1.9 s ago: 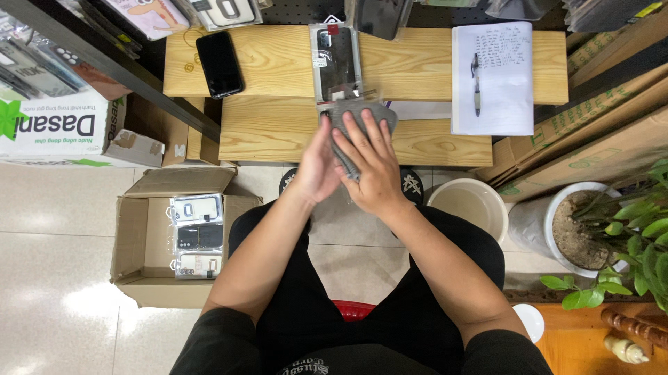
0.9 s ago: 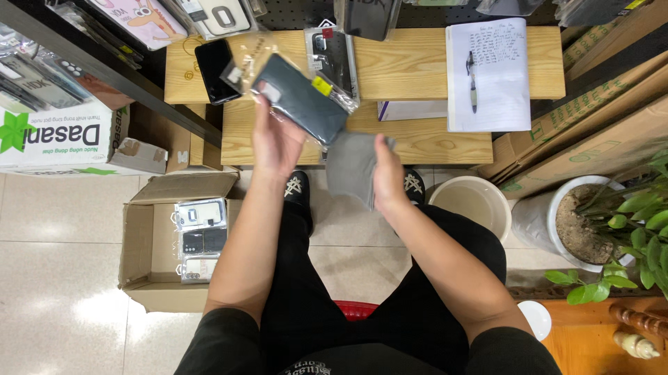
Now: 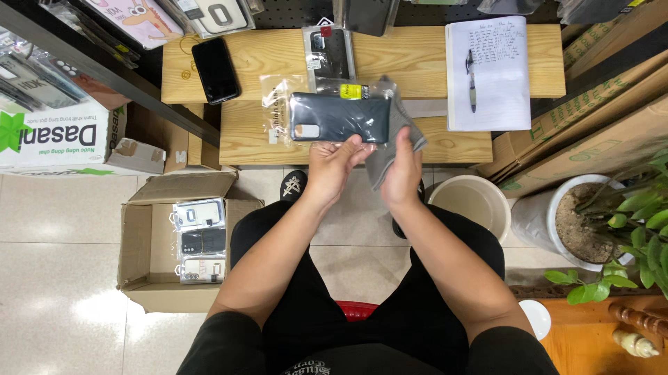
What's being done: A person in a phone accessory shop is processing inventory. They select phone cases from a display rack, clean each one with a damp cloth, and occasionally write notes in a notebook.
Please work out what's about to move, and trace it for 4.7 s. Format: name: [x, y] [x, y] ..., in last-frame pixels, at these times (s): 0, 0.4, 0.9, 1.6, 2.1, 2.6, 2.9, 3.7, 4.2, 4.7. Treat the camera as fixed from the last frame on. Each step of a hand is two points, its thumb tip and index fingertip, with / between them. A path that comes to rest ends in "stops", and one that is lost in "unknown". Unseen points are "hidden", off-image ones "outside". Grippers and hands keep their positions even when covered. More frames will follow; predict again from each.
gray cleaning cloth: [397, 135] [355, 161] [353, 138] [391, 114] [391, 128] [368, 126] [390, 111] [350, 144] [385, 119] [406, 124]
dark teal phone case in plastic sleeve: [336, 118] [300, 101] [324, 118] [364, 158] [334, 118] [346, 134] [363, 145] [348, 116] [369, 174] [340, 123]
left hand: [360, 142]/[364, 150] [329, 122]/[328, 132] [296, 114]/[332, 110] [374, 174]/[369, 126] [315, 130]/[329, 114] [333, 136]/[339, 104] [349, 149]/[355, 120] [320, 123]/[351, 109] [382, 162]/[379, 129] [322, 128]/[316, 96]
right hand: [403, 130]/[391, 121] [373, 141]/[367, 145] [340, 173]/[336, 155] [369, 152]/[373, 108] [395, 150]/[406, 143] [356, 160]/[359, 123] [388, 135]/[390, 99] [329, 179]/[327, 138] [379, 137]/[390, 93] [424, 119]/[416, 115]

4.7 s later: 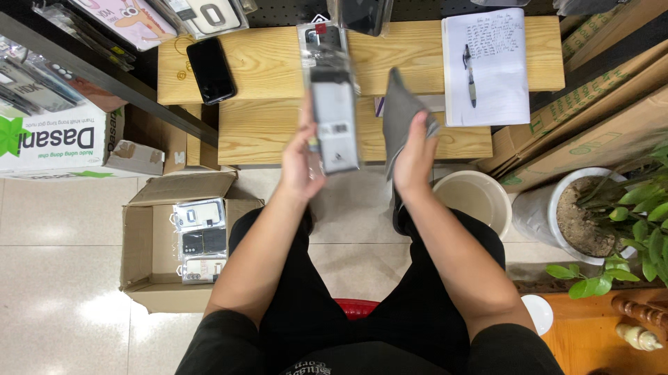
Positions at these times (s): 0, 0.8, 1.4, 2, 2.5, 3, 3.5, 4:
gray cleaning cloth: [402, 120] [377, 111] [329, 162] [357, 127] [400, 107] [322, 168] [360, 129] [365, 128]
dark teal phone case in plastic sleeve: [334, 120] [351, 137] [328, 110] [363, 114] [380, 166] [319, 108] [363, 111] [364, 116]
left hand: [316, 125]/[310, 93] [337, 136]/[342, 110] [296, 112]/[306, 79] [321, 138]/[358, 125] [389, 184]/[386, 133] [278, 109]/[291, 78] [334, 143]/[358, 121] [321, 137]/[361, 117]
right hand: [420, 114]/[412, 110] [375, 134]/[378, 95] [311, 207]/[304, 168] [342, 163]/[342, 117] [405, 120]/[399, 83] [317, 209]/[306, 171] [358, 161]/[350, 120] [352, 173]/[338, 132]

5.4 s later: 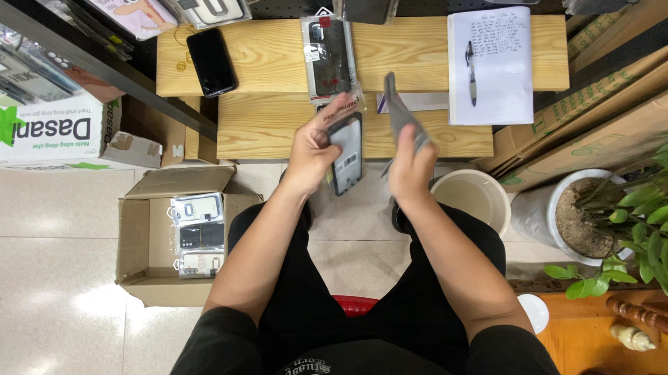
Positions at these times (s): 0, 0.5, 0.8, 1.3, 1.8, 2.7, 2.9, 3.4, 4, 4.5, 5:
gray cleaning cloth: [402, 118] [359, 130] [359, 135] [384, 127] [354, 127] [359, 130] [369, 128] [346, 141] [380, 129] [354, 136] [358, 136]
dark teal phone case in plastic sleeve: [345, 151] [352, 184] [353, 191] [350, 168] [351, 188] [340, 184] [338, 176] [341, 184] [355, 180] [355, 198] [353, 202]
left hand: [344, 157]/[346, 103] [356, 166]/[362, 124] [358, 167]/[359, 123] [358, 162]/[353, 113] [361, 162]/[367, 129] [348, 163]/[353, 115] [347, 163]/[347, 112] [353, 145]/[362, 128] [365, 168]/[367, 120] [367, 169]/[374, 136] [360, 171]/[367, 142]
right hand: [410, 135]/[392, 154] [355, 168]/[339, 137] [345, 183]/[327, 149] [391, 129]/[373, 116] [347, 173]/[331, 138] [362, 162]/[346, 136] [381, 147]/[366, 117] [354, 167]/[338, 134] [388, 123]/[374, 127] [343, 173]/[327, 144] [341, 180]/[326, 153]

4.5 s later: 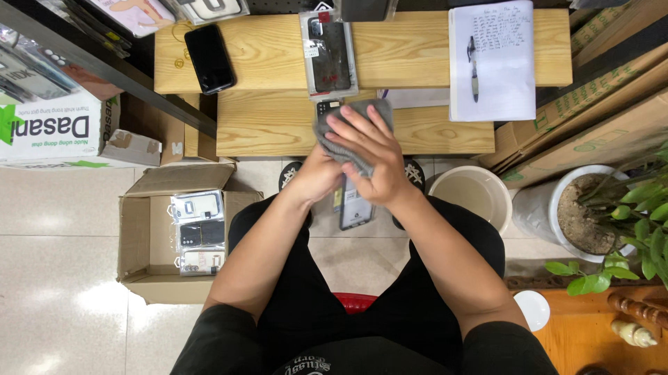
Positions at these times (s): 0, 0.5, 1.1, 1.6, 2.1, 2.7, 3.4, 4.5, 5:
gray cleaning cloth: [353, 131] [357, 131] [377, 131] [368, 126] [385, 128] [361, 156] [353, 145] [383, 127] [402, 100]
dark teal phone case in plastic sleeve: [354, 194] [352, 198] [340, 175] [343, 166] [348, 170] [311, 120] [311, 103] [350, 132] [350, 135]
left hand: [366, 164]/[373, 131] [359, 167]/[366, 137] [334, 158]/[340, 105] [341, 149]/[338, 98] [344, 146]/[344, 109] [284, 95]/[286, 92] [319, 104]/[314, 97] [356, 132]/[354, 121] [340, 121]/[353, 118]
right hand: [342, 168]/[325, 140] [340, 176]/[324, 149] [388, 141]/[369, 119] [372, 144]/[358, 119] [400, 118]/[400, 126] [349, 146]/[352, 140] [346, 151]/[343, 121] [381, 130]/[376, 98] [404, 130]/[395, 87]

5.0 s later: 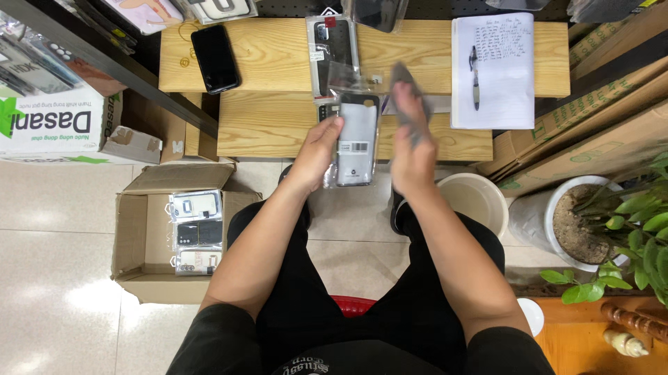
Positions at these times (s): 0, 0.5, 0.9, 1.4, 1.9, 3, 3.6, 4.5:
gray cleaning cloth: [408, 104] [353, 134] [365, 159] [385, 144] [389, 137] [392, 133] [417, 120] [412, 126]
dark teal phone case in plastic sleeve: [355, 138] [333, 97] [284, 83] [331, 100] [330, 100] [324, 95] [329, 57] [334, 58]
left hand: [345, 124]/[357, 122] [314, 103]/[329, 109] [259, 84]/[273, 80] [358, 122]/[356, 116] [349, 124]/[348, 120] [324, 112]/[322, 101] [325, 68]/[313, 54] [351, 93]/[315, 59]
right hand: [410, 133]/[401, 92] [318, 185]/[312, 157] [394, 135]/[374, 149] [390, 118]/[386, 125] [402, 100]/[395, 105] [427, 108]/[419, 121] [465, 101]/[442, 98] [456, 107]/[440, 99]

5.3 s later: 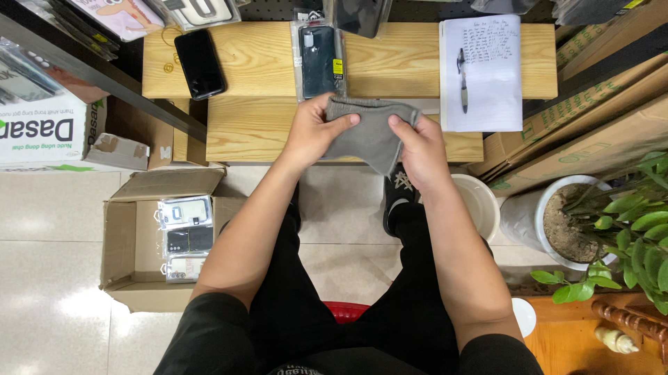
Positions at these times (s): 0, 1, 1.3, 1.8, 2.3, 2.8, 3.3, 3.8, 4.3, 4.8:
gray cleaning cloth: [369, 131] [391, 127] [447, 201] [440, 254] [437, 237] [421, 274] [394, 277] [390, 264] [393, 279] [374, 309]
black phone case in plastic sleeve: [316, 140] [316, 140] [292, 145] [275, 179] [307, 242] [289, 305] [286, 319] outside outside hidden
left hand: [359, 123]/[354, 115] [344, 128]/[342, 137] [320, 160]/[299, 139] [302, 159]/[270, 131] [306, 216]/[306, 184] [293, 244]/[290, 205] [299, 247]/[284, 214] [299, 250]/[282, 220] [348, 299]/[317, 248] [353, 340]/[355, 284]
right hand: [392, 123]/[387, 110] [409, 120]/[399, 115] [458, 208]/[468, 193] [445, 273]/[455, 262] [443, 231]/[451, 262] [438, 281]/[442, 266] [406, 274]/[408, 264] [395, 257]/[408, 253] [396, 279]/[396, 260] [337, 355]/[341, 305]

